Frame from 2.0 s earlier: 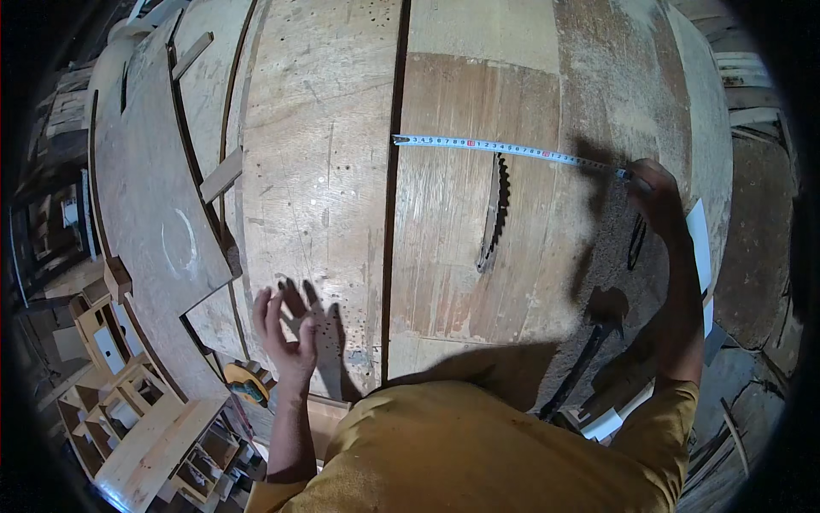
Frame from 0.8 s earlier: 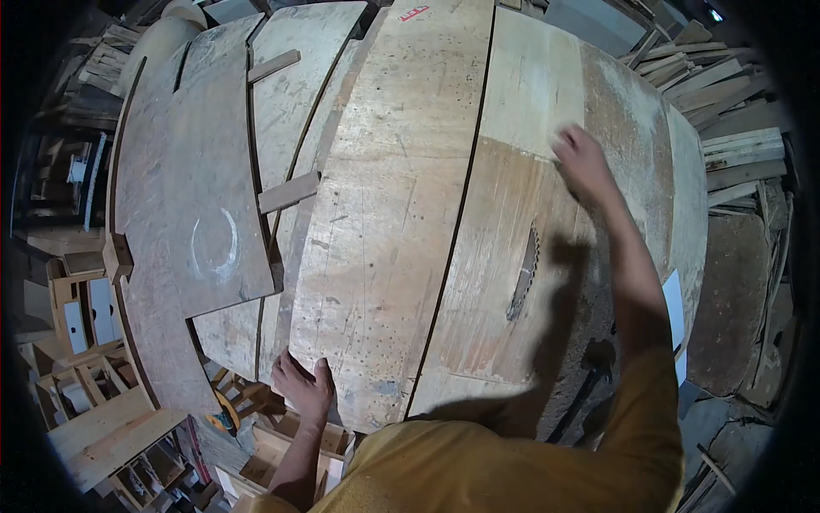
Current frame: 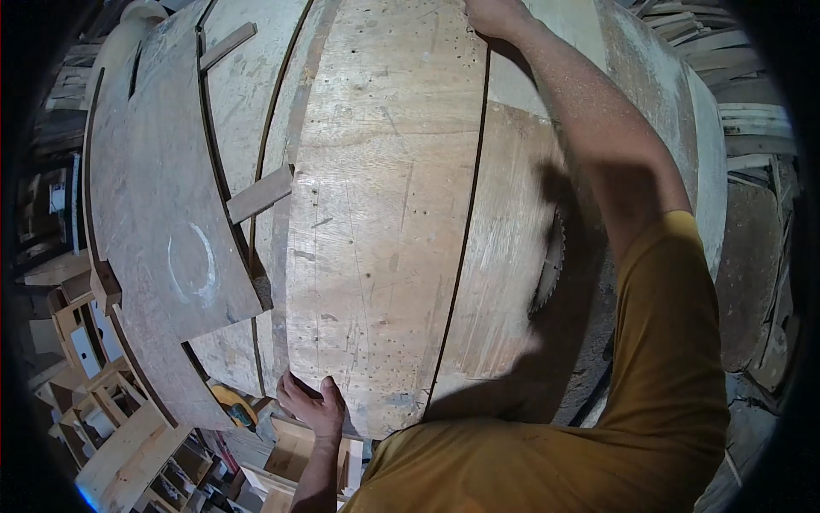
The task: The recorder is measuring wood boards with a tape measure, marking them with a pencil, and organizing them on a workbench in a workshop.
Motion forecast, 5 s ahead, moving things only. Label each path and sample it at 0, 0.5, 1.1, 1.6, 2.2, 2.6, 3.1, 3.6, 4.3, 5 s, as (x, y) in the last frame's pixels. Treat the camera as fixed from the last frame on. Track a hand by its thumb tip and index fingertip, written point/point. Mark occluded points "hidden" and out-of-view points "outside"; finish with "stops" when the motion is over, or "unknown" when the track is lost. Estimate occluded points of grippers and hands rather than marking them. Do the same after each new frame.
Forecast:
blue and white tape measure: hidden hidden (660, 269) (660, 269) (660, 269) (652, 244) (585, 376) (642, 244) (627, 230) (625, 232)
left hand: (328, 378)/(287, 368) (328, 379)/(286, 369) (330, 379)/(288, 362) (326, 381)/(296, 360) (318, 379)/(292, 363) (308, 377)/(283, 360) (554, 386)/(555, 356) (501, 209)/(499, 199) (473, 188)/(475, 176) (470, 188)/(473, 177)
right hand: (479, 12)/(479, 13) (483, 13)/(483, 11) (512, 289)/(525, 284) (420, 413)/(429, 418) (449, 397)/(455, 393) (642, 250)/(661, 226) (577, 381)/(582, 347) (642, 257)/(643, 234) (622, 238)/(612, 214) (616, 239)/(609, 216)

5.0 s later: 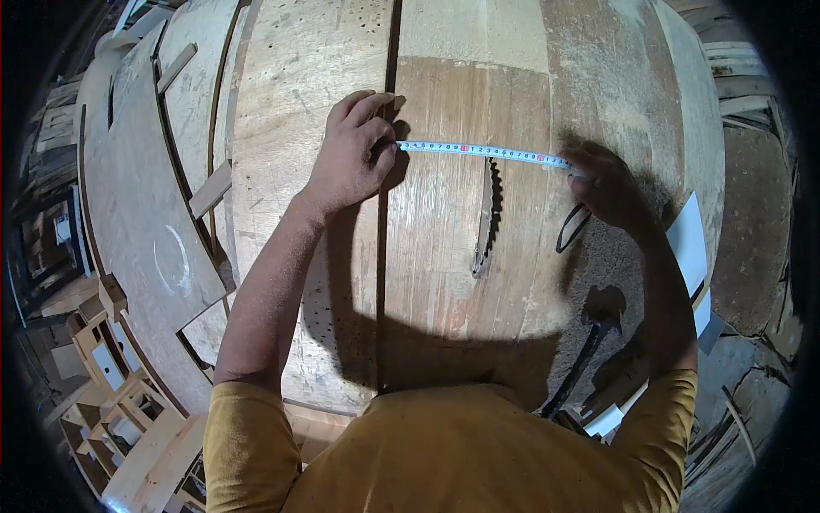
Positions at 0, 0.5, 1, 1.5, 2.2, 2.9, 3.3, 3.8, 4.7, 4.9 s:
blue and white tape measure: (579, 169) (602, 175) (613, 204) (613, 204) (613, 204) (613, 204) (613, 204) (613, 204) (513, 381) (509, 381)
black claw hammer: (580, 359) (580, 359) (579, 368) (593, 70) outside (622, 310) (586, 354) (577, 359) stops
left hand: (389, 147)/(389, 136) (402, 152)/(374, 91) (391, 142)/(374, 88) (393, 143)/(377, 89) (391, 147)/(377, 93) (467, 164)/(483, 141) (471, 169)/(485, 154) (455, 254)/(479, 241) (502, 363)/(503, 358) (493, 375)/(491, 369)
right hand: (578, 182)/(566, 157) (598, 180)/(599, 141) (573, 366)/(591, 364) (609, 122)/(616, 79) (443, 3)/outside (604, 325)/(608, 315) (567, 379)/(581, 356) (619, 279)/(632, 254) (501, 383)/(506, 356) (509, 378)/(509, 351)

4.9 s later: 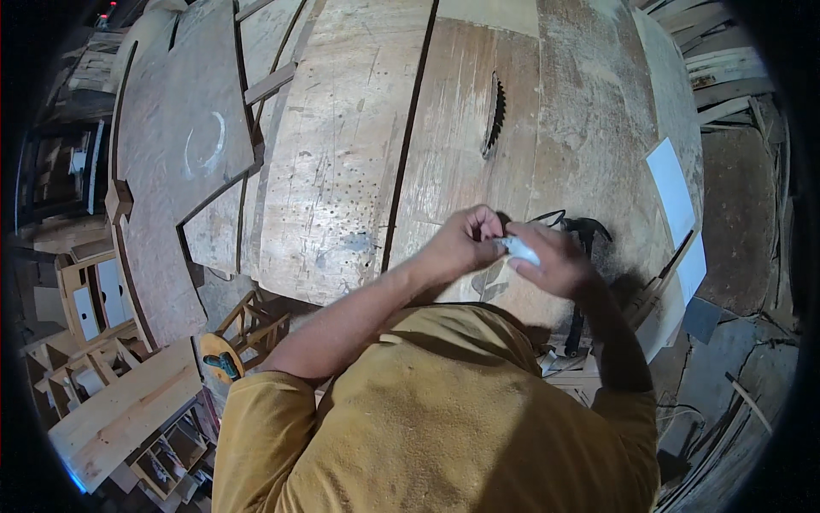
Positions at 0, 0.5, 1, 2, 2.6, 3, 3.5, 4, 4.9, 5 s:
blue and white tape measure: (520, 250) (561, 169) (557, 171) (613, 189) stops
black claw hammer: (583, 272) (583, 272) (583, 272) (583, 272) (504, 260) (404, 243) (392, 255) (570, 290) (561, 316) (561, 316)
left hand: (504, 249)/(502, 240) (414, 127)/(413, 117) (411, 130)/(412, 119) (313, 238)/(274, 208) (321, 238)/(277, 207) unknown
right hand: (518, 266)/(518, 229) (557, 174)/(557, 157) (554, 173)/(555, 157) (608, 193)/(625, 181) (501, 274)/(501, 254) (408, 276)/(417, 256) (400, 276)/(416, 269) (559, 298)/(560, 306) (642, 355)/(637, 352) (644, 348)/(640, 344)

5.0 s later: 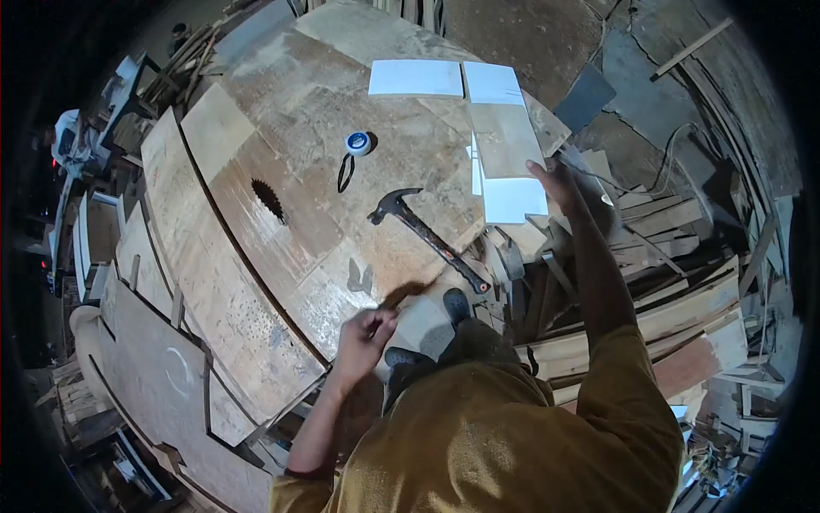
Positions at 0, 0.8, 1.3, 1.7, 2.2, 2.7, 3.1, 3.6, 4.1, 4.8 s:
small white slotted board with plywood back: (506, 140) (413, 266) (341, 336) (336, 338) (351, 349) (364, 329) (402, 337) (323, 300) (305, 287) (285, 265)
left hand: (392, 324)/(390, 323) (385, 277)/(397, 259) (330, 338)/(344, 312) (323, 366)/(321, 354) (333, 383)/(332, 370) (355, 367)/(345, 359) (380, 367)/(380, 351) (351, 349)/(330, 323) (333, 311)/(316, 286) (317, 297)/(295, 264)
right hand: (536, 166)/(539, 169) (516, 292)/(511, 302) (521, 181)/(516, 181) (509, 192)/(505, 193) (507, 202)/(504, 203) (507, 236)/(505, 239) (472, 275)/(445, 306) (366, 297)/(360, 270) (359, 304)/(345, 268) (334, 284)/(323, 247)

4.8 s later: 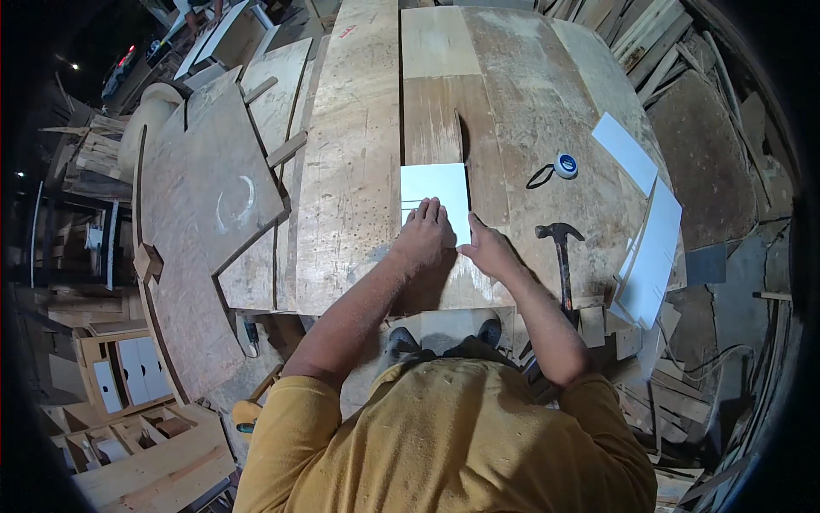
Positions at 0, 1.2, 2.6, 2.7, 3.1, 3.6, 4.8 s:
small white slotted board with plywood back: (434, 201) hidden (438, 145) (438, 142) (431, 141) (424, 129) (394, 76)
right hand: (462, 250)/(474, 214) (495, 254)/(500, 234) (505, 258)/(509, 242) (505, 258)/(510, 242) (498, 263)/(502, 248) (502, 269)/(502, 254) (589, 205)/(599, 196)

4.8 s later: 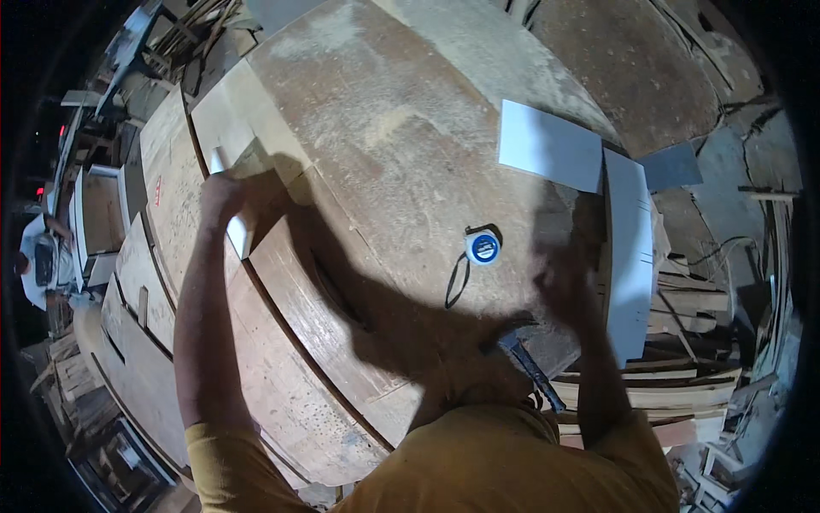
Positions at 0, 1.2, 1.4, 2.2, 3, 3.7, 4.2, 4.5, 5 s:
small white slotted board with plywood back: (232, 205) (266, 393) (273, 403) (278, 397) stops
long white notched board with slots: (627, 256) (624, 264) (640, 271) (481, 446) (413, 472) (440, 434) (415, 437) (413, 432) (404, 418)
left hand: (242, 185)/(232, 192) (300, 425)/(279, 413) (317, 436)/(294, 424) (454, 477)/(450, 462) (400, 492)/(383, 490) (455, 461)/(431, 447) (439, 437)/(402, 413) (434, 436)/(396, 409) (421, 427)/(383, 396)
right hand: (531, 279)/(539, 254) (634, 275)/(634, 273) (660, 278)/(652, 275) (504, 430)/(497, 409) (526, 427)/(532, 406) (498, 422)/(495, 411) (471, 448)/(472, 420) (467, 448)/(470, 417) (460, 435)/(460, 407)

